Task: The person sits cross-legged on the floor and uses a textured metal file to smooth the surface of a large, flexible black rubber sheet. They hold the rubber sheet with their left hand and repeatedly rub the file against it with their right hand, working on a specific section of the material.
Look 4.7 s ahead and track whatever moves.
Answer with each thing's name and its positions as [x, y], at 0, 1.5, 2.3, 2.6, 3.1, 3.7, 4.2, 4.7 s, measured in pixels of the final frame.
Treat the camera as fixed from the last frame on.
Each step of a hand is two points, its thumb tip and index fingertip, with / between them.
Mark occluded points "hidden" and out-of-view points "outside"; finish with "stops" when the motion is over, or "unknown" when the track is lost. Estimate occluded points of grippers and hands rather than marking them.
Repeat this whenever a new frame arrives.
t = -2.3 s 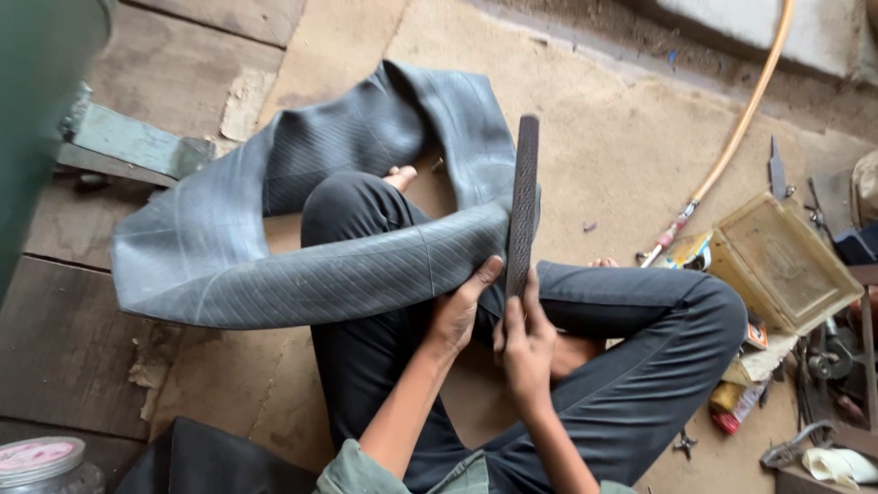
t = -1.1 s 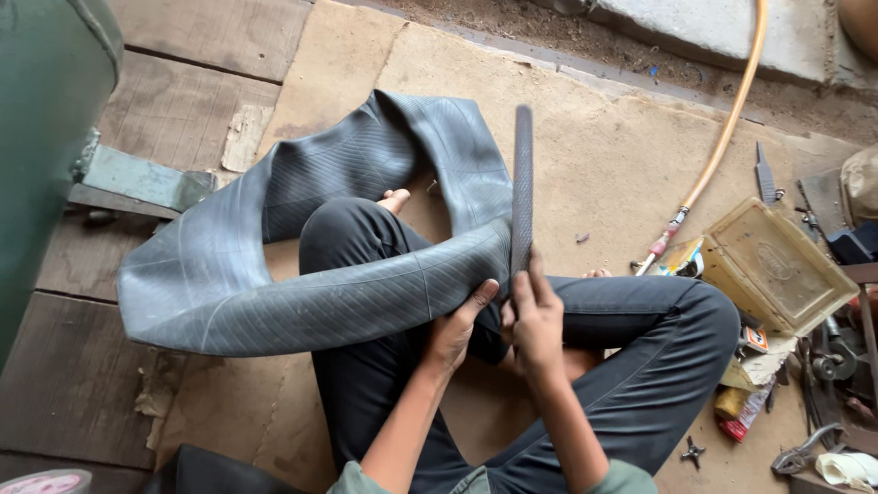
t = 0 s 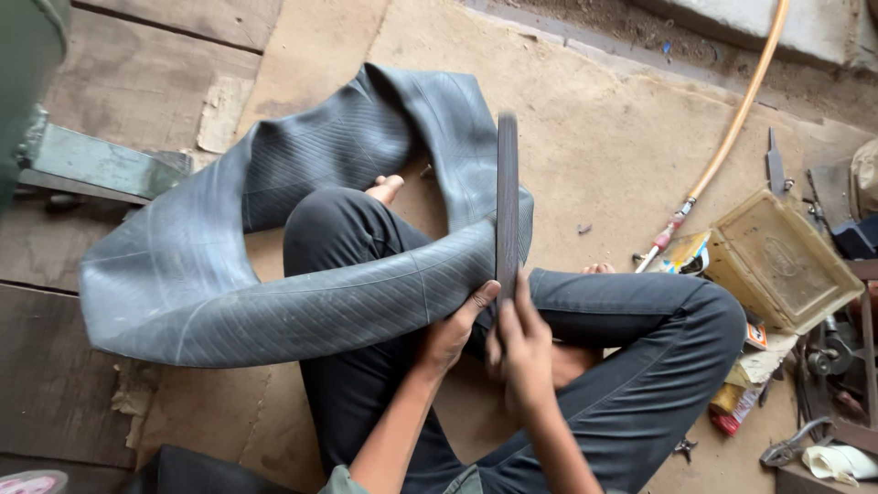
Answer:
black rubber inner tube: [329, 314] [313, 305] [336, 314] [328, 311] stops
textured metal file: [508, 213] [518, 281] [512, 246] [539, 234] [520, 201] [531, 201] [508, 210] [505, 272]
right hand: [505, 311]/[516, 273] [515, 365]/[527, 321] [507, 342]/[522, 302] [534, 339]/[543, 302] [522, 298]/[528, 263] [524, 289]/[533, 254] [508, 310]/[516, 275] [506, 360]/[513, 319]

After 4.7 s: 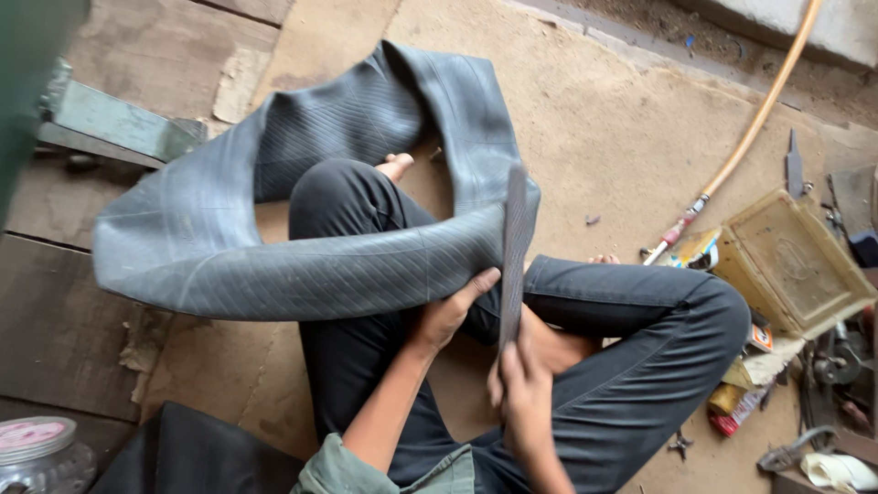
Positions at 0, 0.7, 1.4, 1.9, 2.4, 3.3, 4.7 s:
textured metal file: [513, 261] [519, 263] [519, 218] [512, 250] [505, 258] [545, 222] [518, 262]
right hand: [507, 346]/[517, 308] [511, 344]/[515, 313] [513, 315]/[526, 277] [504, 336]/[511, 303] [495, 346]/[503, 308] [526, 310]/[543, 273] [501, 345]/[516, 308]

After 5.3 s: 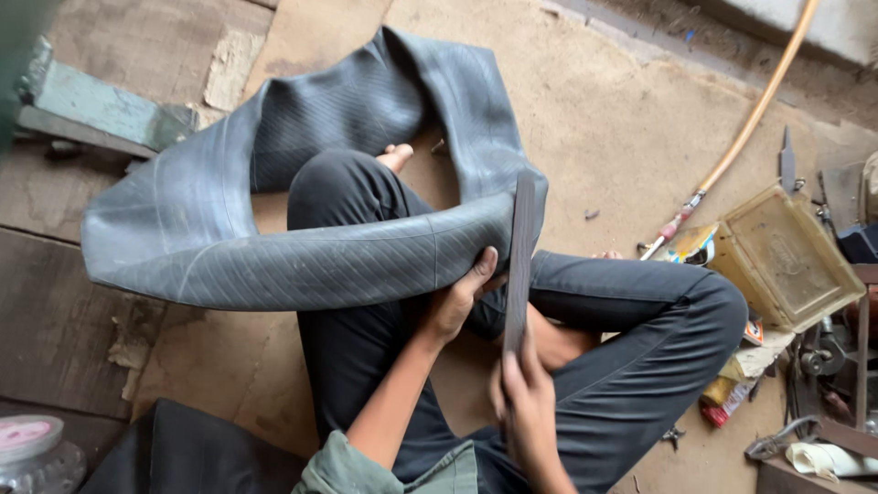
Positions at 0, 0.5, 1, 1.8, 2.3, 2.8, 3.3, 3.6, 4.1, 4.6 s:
black rubber inner tube: [343, 265] [344, 263] [340, 264] [340, 263] [348, 263] [348, 266] [340, 246] [338, 261] stops
textured metal file: [519, 269] [518, 291] [545, 261] [522, 237] [526, 293] [534, 288] [624, 192] [551, 298] [568, 195] [552, 139]
left hand: [492, 251]/[509, 240] [494, 247]/[507, 236] [498, 249]/[510, 239] [494, 250]/[503, 238] [502, 255]/[509, 242] [500, 253]/[505, 238] [509, 246]/[500, 221] [504, 239]/[507, 223] [498, 241]/[502, 224] [509, 246]/[516, 233]
right hand: [510, 362]/[518, 322] [512, 365]/[526, 320] [527, 350]/[541, 308] [515, 330]/[527, 288] [521, 363]/[529, 322] [529, 369]/[538, 320] [585, 296]/[612, 249] [546, 389]/[563, 343] [548, 306]/[562, 261] [538, 258]/[549, 216]

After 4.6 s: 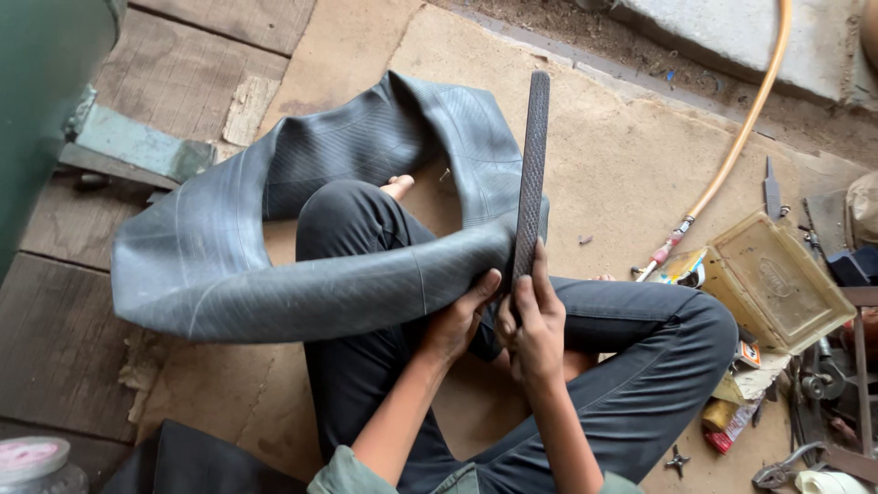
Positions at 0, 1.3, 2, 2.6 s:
textured metal file: [531, 181] [541, 248] [533, 314] [522, 310]
right hand: [523, 288]/[533, 250] [541, 346]/[549, 306] [522, 392]/[535, 350] [505, 383]/[526, 342]

